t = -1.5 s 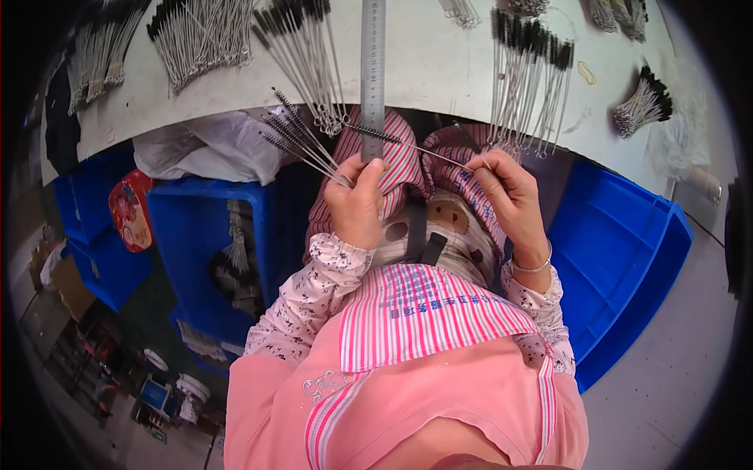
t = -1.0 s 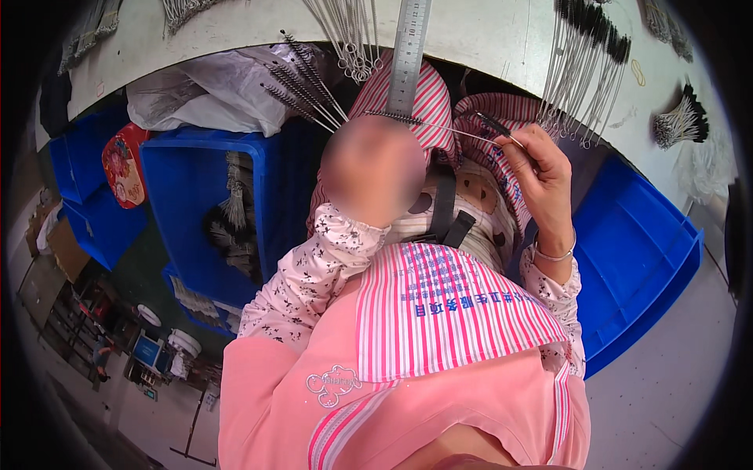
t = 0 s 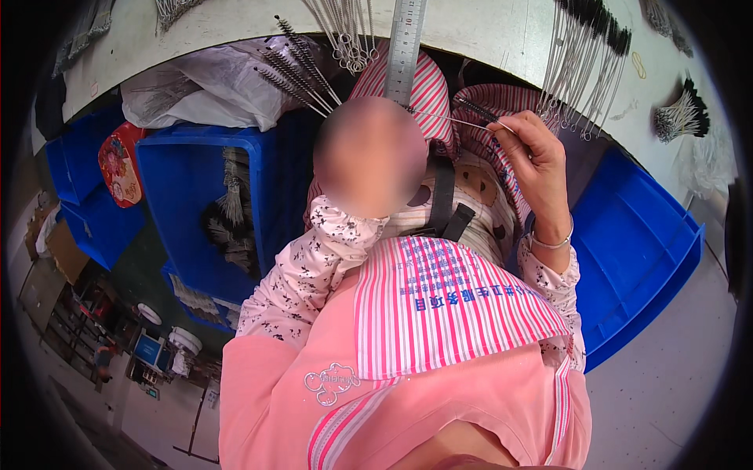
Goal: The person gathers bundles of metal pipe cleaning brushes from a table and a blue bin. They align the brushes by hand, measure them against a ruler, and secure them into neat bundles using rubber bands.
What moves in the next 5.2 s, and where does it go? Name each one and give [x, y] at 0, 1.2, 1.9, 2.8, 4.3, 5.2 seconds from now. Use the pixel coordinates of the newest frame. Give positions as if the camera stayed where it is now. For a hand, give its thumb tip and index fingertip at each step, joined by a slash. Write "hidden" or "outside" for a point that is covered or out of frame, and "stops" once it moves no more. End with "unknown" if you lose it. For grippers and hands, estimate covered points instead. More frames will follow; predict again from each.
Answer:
small bunch of black-tipped wire brushes: [304, 80] [306, 78] [306, 77] [305, 79] [320, 65] [456, 5]
single black-tipped wire brush: [435, 116] [436, 115] [436, 115] [437, 114] [546, 51] [598, 72]
left hand: [382, 105]/[394, 127] [382, 102]/[392, 128] [381, 105]/[391, 124] [381, 105]/[391, 122] [388, 104]/[396, 131] [462, 98]/[474, 83]
right hand: [497, 133]/[495, 123] [497, 130]/[493, 122] [495, 129]/[493, 121] [496, 128]/[493, 120] [568, 134]/[554, 128] [597, 113]/[591, 102]

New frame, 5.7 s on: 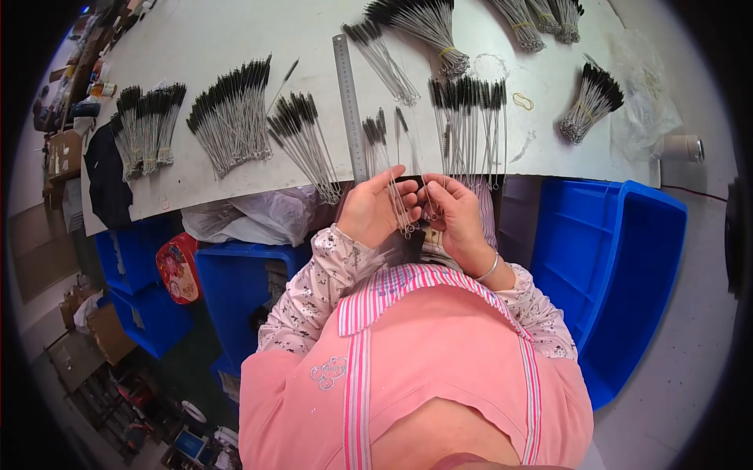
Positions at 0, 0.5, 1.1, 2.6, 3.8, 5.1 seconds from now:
small bunch of black-tipped wire brushes: [388, 164] [387, 160] [389, 163] [404, 146] [410, 159] [410, 185]
single black-tipped wire brush: [415, 164] [435, 162] [408, 151] hidden hidden hidden
large bunch of black-tipped wire brushes: [469, 127] [469, 127] [469, 127] [469, 127] [459, 155] [456, 192]
left hand: [389, 173]/[405, 170] [401, 178]/[409, 174] [402, 198]/[411, 190] [420, 182]/[427, 181] [423, 191]/[431, 187] [426, 200]/[434, 189]
right hand: [432, 183]/[426, 178] [433, 183]/[418, 184] [402, 171]/[395, 183] [515, 163]/[519, 166] [452, 185]/[439, 190] [455, 200]/[444, 218]

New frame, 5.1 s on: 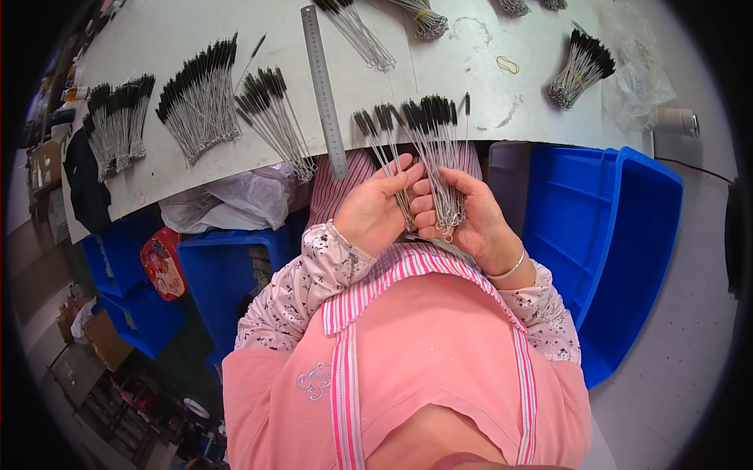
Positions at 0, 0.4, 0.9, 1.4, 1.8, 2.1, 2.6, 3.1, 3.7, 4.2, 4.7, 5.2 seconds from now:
large bunch of black-tipped wire brushes: [438, 159] [432, 159] [431, 158] [417, 158] [425, 162] [432, 156] [427, 120] [410, 114] [423, 189] [394, 179] [401, 177] [400, 173]
left hand: [406, 170]/[414, 158] [409, 174]/[411, 166] [407, 178]/[415, 166] [409, 167]/[418, 171] [432, 172]/[455, 181] [450, 171]/[465, 166] [460, 116]/[477, 108] [461, 129]/[476, 122] [435, 241]/[447, 227] [411, 214]/[425, 194] [415, 202]/[434, 196] [410, 199]/[415, 178]
right hand: [438, 169]/[426, 188] [427, 180]/[414, 193] [432, 174]/[415, 192] [424, 178]/[409, 194] [431, 184]/[409, 209] [446, 185]/[422, 207] [410, 149]/[430, 84] [431, 89]/[420, 101] [446, 88]/[400, 104] [394, 148]/[377, 163] [405, 149]/[392, 165] [410, 149]/[398, 163]

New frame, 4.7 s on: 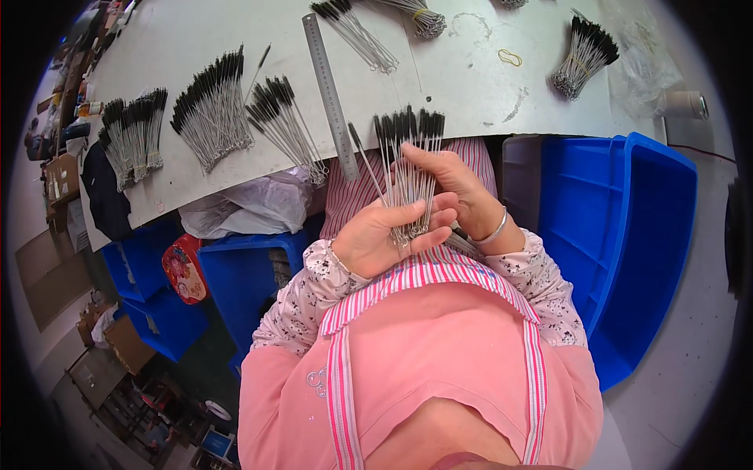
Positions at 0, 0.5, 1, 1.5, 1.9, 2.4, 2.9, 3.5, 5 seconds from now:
large bunch of black-tipped wire brushes: [407, 176] [406, 172] [405, 169] [406, 168] [406, 168] [408, 165] [411, 162] [411, 152] [411, 145]
left hand: [421, 199]/[441, 193] [417, 197]/[423, 177] [416, 199]/[424, 180] [415, 196]/[429, 187] [410, 197]/[429, 192] [423, 203]/[430, 191] [427, 201]/[441, 187] [423, 185]/[443, 173] [426, 182]/[429, 168]
right hand: [411, 148]/[400, 165] [417, 148]/[406, 162] [419, 145]/[413, 161] [415, 153]/[412, 163] [419, 150]/[416, 159] [421, 150]/[414, 160] [442, 140]/[425, 151] [428, 134]/[424, 145] [432, 151]/[431, 161]

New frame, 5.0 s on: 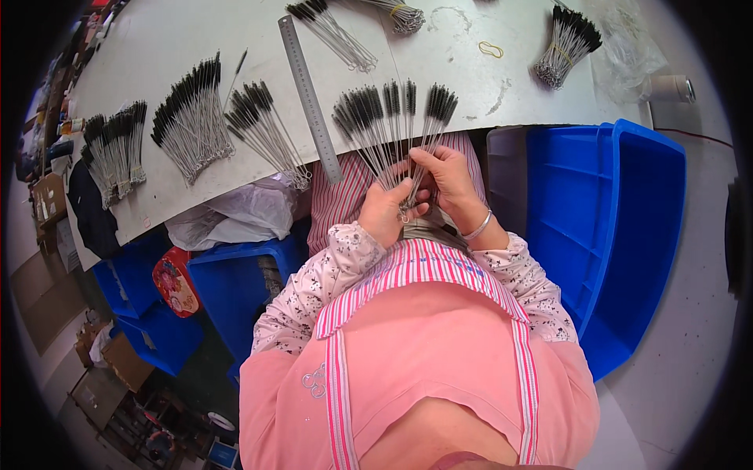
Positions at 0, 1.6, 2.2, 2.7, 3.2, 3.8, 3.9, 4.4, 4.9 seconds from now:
large bunch of black-tipped wire brushes: [394, 143] [415, 132] [430, 135] [449, 114] [421, 72] [446, 72] [449, 72] [445, 78] [439, 83]
medium bunch of black-tipped wire brushes: [267, 133] [267, 133] [267, 133] [267, 133] [267, 133] [280, 102] [277, 106] [254, 133] [266, 104]
left hand: [411, 180]/[413, 166] [431, 170]/[446, 160] [450, 174]/[463, 166] [444, 190]/[456, 203] [301, 182]/[293, 187] [313, 135]/[306, 142] [305, 141]/[304, 145] [297, 166]/[244, 179] [285, 136]/[272, 132]
right hand: [416, 148]/[416, 158] [448, 124]/[430, 145] [453, 125]/[434, 142] [434, 114]/[425, 116] [424, 104]/[434, 79] [447, 97]/[459, 75] [448, 100]/[460, 78] [443, 103]/[458, 83] [437, 107]/[454, 86]

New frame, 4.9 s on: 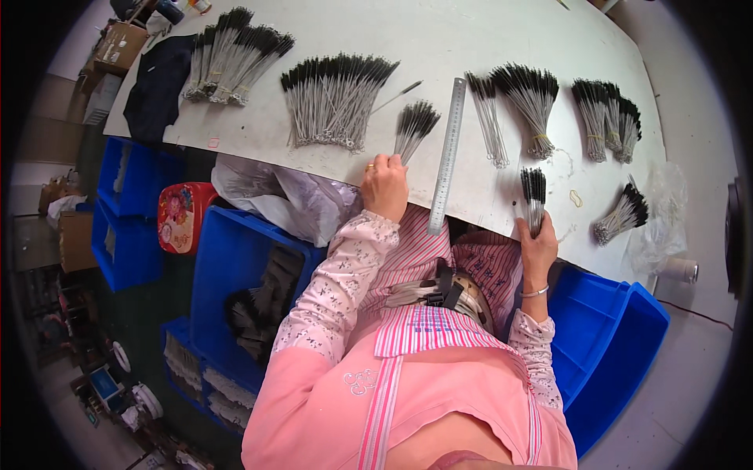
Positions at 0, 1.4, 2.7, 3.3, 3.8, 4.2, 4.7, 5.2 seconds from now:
large bunch of black-tipped wire brushes: [534, 204] [537, 192] [409, 106] [404, 120] stops
medium bunch of black-tipped wire brushes: [411, 134] [373, 84] [377, 98] stops
thin bunch of black-tipped wire brushes: [487, 119] [487, 119] [489, 104] [472, 62] [421, 40] [424, 33] [366, 74] hidden
left hand: [406, 169]/[397, 158] [369, 111]/[358, 105] [400, 139]/[379, 122] [380, 254]/[369, 239] [330, 281]/[321, 273] [303, 298]/[297, 295] [273, 336]/[270, 335] [280, 334]/[283, 336]
right hand: [522, 220]/[540, 211] [523, 211]/[525, 203] [493, 136]/[497, 136] [466, 79]/[479, 90] [437, 54]/[446, 54] [446, 46]/[454, 45] [447, 123]/[451, 119] [387, 252]/[387, 251]

